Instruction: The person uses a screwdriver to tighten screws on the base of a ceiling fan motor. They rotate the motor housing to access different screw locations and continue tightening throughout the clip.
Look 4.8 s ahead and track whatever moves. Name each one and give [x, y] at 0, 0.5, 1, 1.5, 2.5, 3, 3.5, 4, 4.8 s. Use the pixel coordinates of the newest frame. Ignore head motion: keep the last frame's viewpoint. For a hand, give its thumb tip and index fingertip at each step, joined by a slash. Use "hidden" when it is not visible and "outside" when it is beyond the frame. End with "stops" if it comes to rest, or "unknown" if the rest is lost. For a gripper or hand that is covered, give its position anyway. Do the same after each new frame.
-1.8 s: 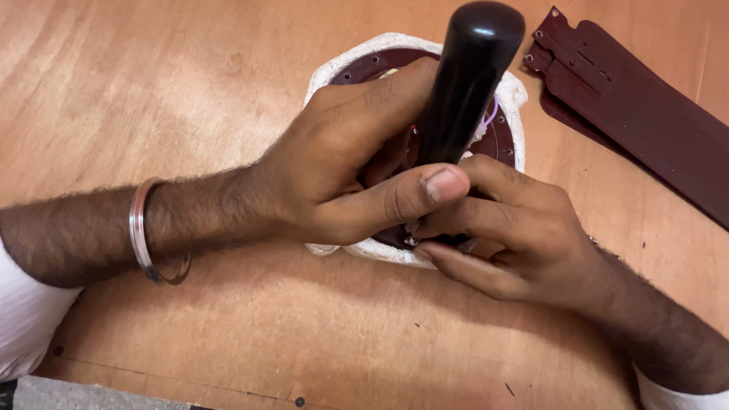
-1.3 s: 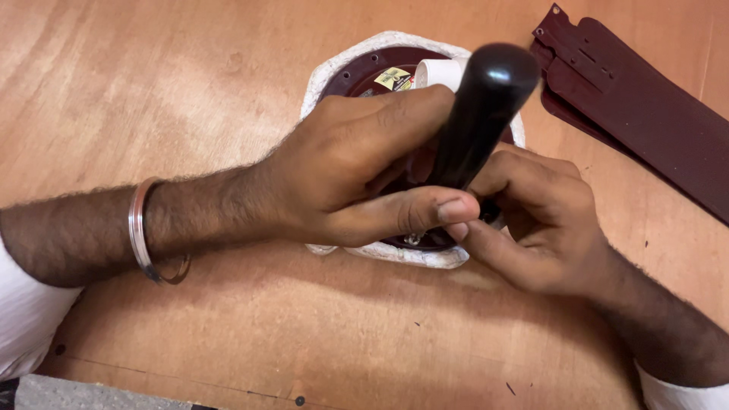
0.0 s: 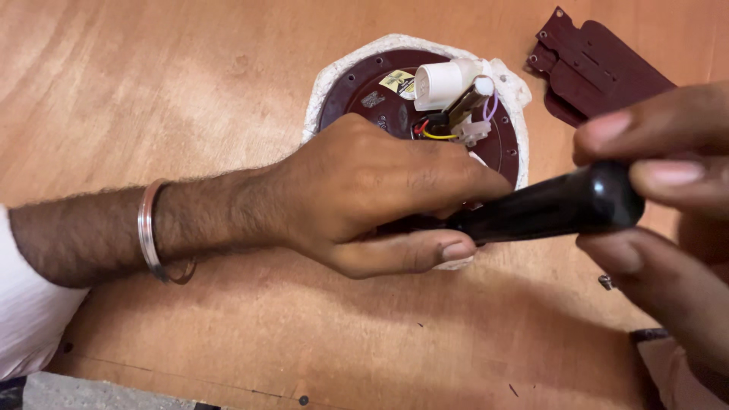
black-handled screwdriver: [541, 208] [510, 188] [506, 222] [524, 232] [508, 225] [512, 216] [502, 226] [512, 201] [515, 221]
small silver screw: hidden hidden [422, 234] [416, 230] [424, 230] [403, 233] [404, 236] [407, 233] [404, 243]
left hand: [454, 252]/[485, 198] [464, 263]/[488, 182] [462, 266]/[489, 190] [460, 260]/[488, 207] [459, 266]/[484, 203] [457, 263]/[479, 189] [453, 258]/[486, 185] [452, 241]/[480, 183] [445, 260]/[483, 184]
right hand: [592, 237]/[622, 169] [528, 245]/[551, 141] [562, 247]/[510, 174] [616, 287]/[587, 199] [568, 281]/[553, 174] [557, 269]/[534, 164] [586, 221]/[546, 187] [589, 208]/[565, 149] [550, 249]/[542, 153]

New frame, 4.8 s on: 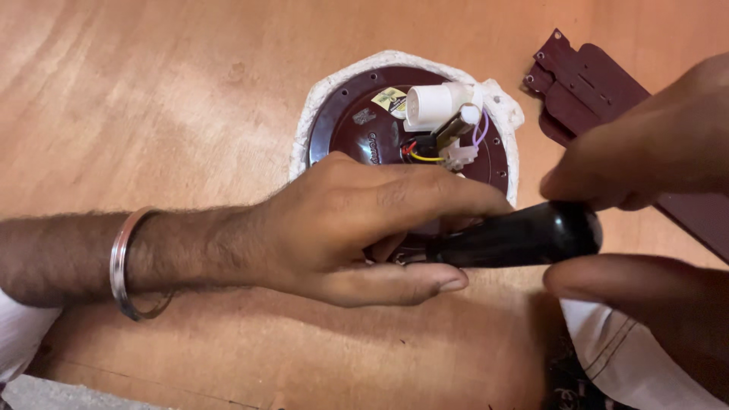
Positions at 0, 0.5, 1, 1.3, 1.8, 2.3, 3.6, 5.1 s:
black-handled screwdriver: [513, 239] [502, 228] [496, 220] [491, 219] [503, 254] [499, 263] [491, 225] [494, 230]
left hand: [442, 277]/[482, 203] [436, 279]/[478, 193] [431, 266]/[480, 181] [439, 269]/[490, 184] [439, 274]/[495, 203] [445, 284]/[484, 203] [424, 250]/[485, 182] [424, 250]/[486, 175]
right hand: [547, 266]/[541, 169] [542, 260]/[530, 163] [540, 237]/[516, 169] [557, 249]/[533, 170] [515, 308]/[485, 196] [556, 315]/[529, 225] [548, 256]/[524, 184] [549, 262]/[525, 192]

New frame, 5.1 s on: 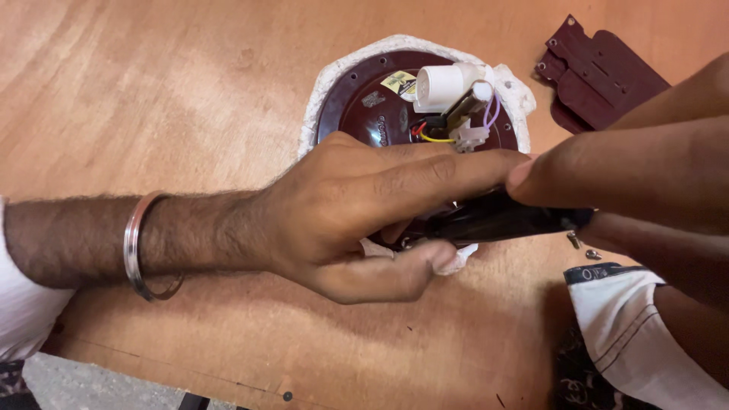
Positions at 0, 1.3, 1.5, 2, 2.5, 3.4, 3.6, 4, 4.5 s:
left hand: [425, 238]/[490, 160] [426, 240]/[487, 145] [427, 234]/[492, 139] [427, 235]/[486, 140] [430, 250]/[487, 147] [434, 231]/[497, 147] [442, 252]/[491, 148] [442, 245]/[495, 156] [458, 265]/[498, 162]
right hand: [556, 254]/[532, 181] [551, 252]/[531, 173] [532, 265]/[505, 149] [561, 228]/[535, 155] [534, 250]/[521, 157] [545, 214]/[509, 150] [543, 225]/[526, 146] [605, 236]/[580, 177] [536, 225]/[510, 163]

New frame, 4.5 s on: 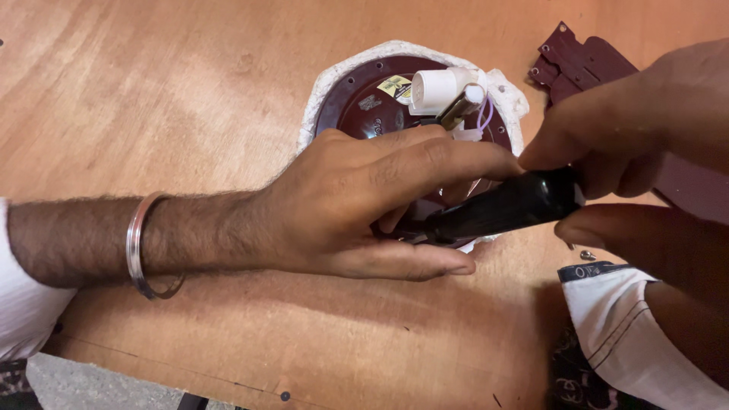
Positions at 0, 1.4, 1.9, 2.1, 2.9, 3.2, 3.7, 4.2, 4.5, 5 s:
black-handled screwdriver: [501, 208] [482, 198] [479, 205] [479, 202] [492, 235] [488, 236] [493, 233] [468, 211] [460, 175] [493, 219]
left hand: [457, 263]/[494, 162] [455, 259]/[484, 157] [454, 259]/[488, 166] [453, 257]/[487, 162] [453, 269]/[492, 198] [453, 278]/[489, 203] [453, 278]/[488, 214] [447, 267]/[487, 194] [451, 258]/[487, 153] [443, 258]/[480, 189]
right hand: [531, 225]/[506, 166] [530, 230]/[539, 158] [526, 235]/[538, 156] [526, 218]/[551, 159] [544, 265]/[499, 198] [551, 263]/[514, 196] [558, 270]/[544, 214] [468, 253]/[524, 202] [482, 239]/[511, 189] [558, 246]/[527, 179]

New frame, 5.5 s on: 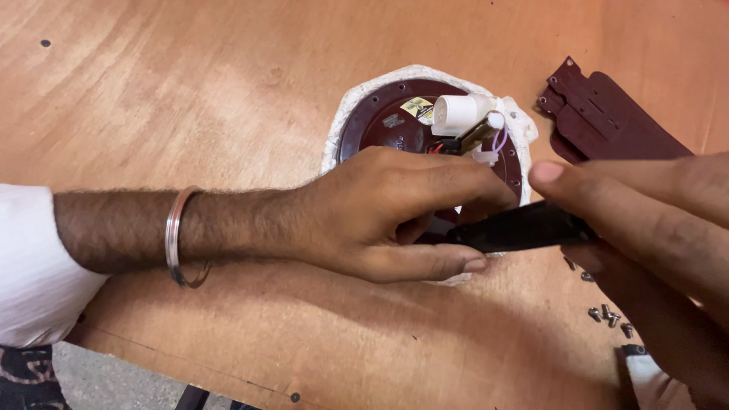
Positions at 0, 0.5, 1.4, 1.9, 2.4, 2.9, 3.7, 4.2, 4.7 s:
black-handled screwdriver: [515, 229] [521, 219] [518, 228] [512, 196] [491, 99] [489, 103] [516, 138] [503, 91] [493, 127]
small silver screw: [569, 263] [569, 263] [569, 263] hidden hidden hidden hidden [398, 242] hidden
left hand: [471, 264]/[493, 207] [465, 263]/[496, 200] [458, 267]/[501, 222] [452, 238]/[519, 165] [458, 156]/[481, 90] [455, 164]/[479, 90] [452, 194]/[478, 111] [457, 159]/[478, 84] [456, 199]/[481, 115]
right hand: [571, 246]/[553, 175] [569, 244]/[564, 172] [592, 290]/[599, 237] [574, 269]/[582, 267] [531, 300]/[510, 271] [406, 256]/[394, 243] [409, 256]/[411, 254] [414, 252]/[409, 234] [485, 205]/[517, 188]

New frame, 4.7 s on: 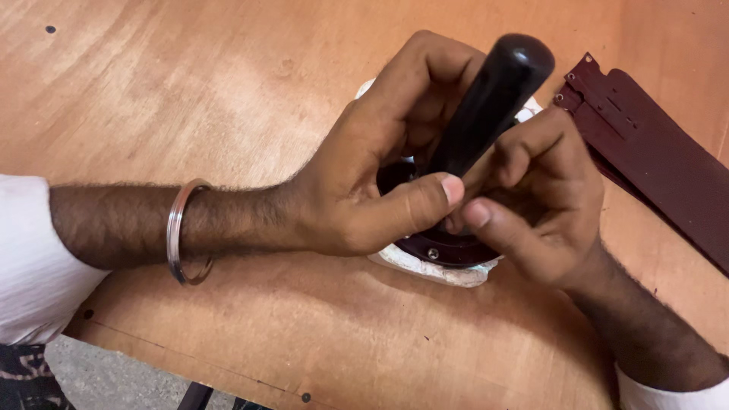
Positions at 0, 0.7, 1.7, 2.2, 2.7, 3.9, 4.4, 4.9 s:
black-handled screwdriver: [484, 112] [485, 165] [503, 169] [475, 189] [500, 191] [513, 171] [522, 183] [475, 204]
left hand: [447, 183]/[474, 99] [441, 221]/[488, 137] [433, 207]/[502, 131] [467, 232]/[491, 137] [454, 226]/[503, 144] [454, 187]/[484, 176] [477, 212]/[482, 177] [464, 242]/[499, 167]
right hand: [480, 194]/[512, 177] [521, 191]/[519, 199] [573, 138]/[543, 109] [519, 170]/[460, 141] [548, 228]/[522, 141] [526, 206]/[491, 112] [548, 225]/[539, 138] [536, 256]/[537, 174]

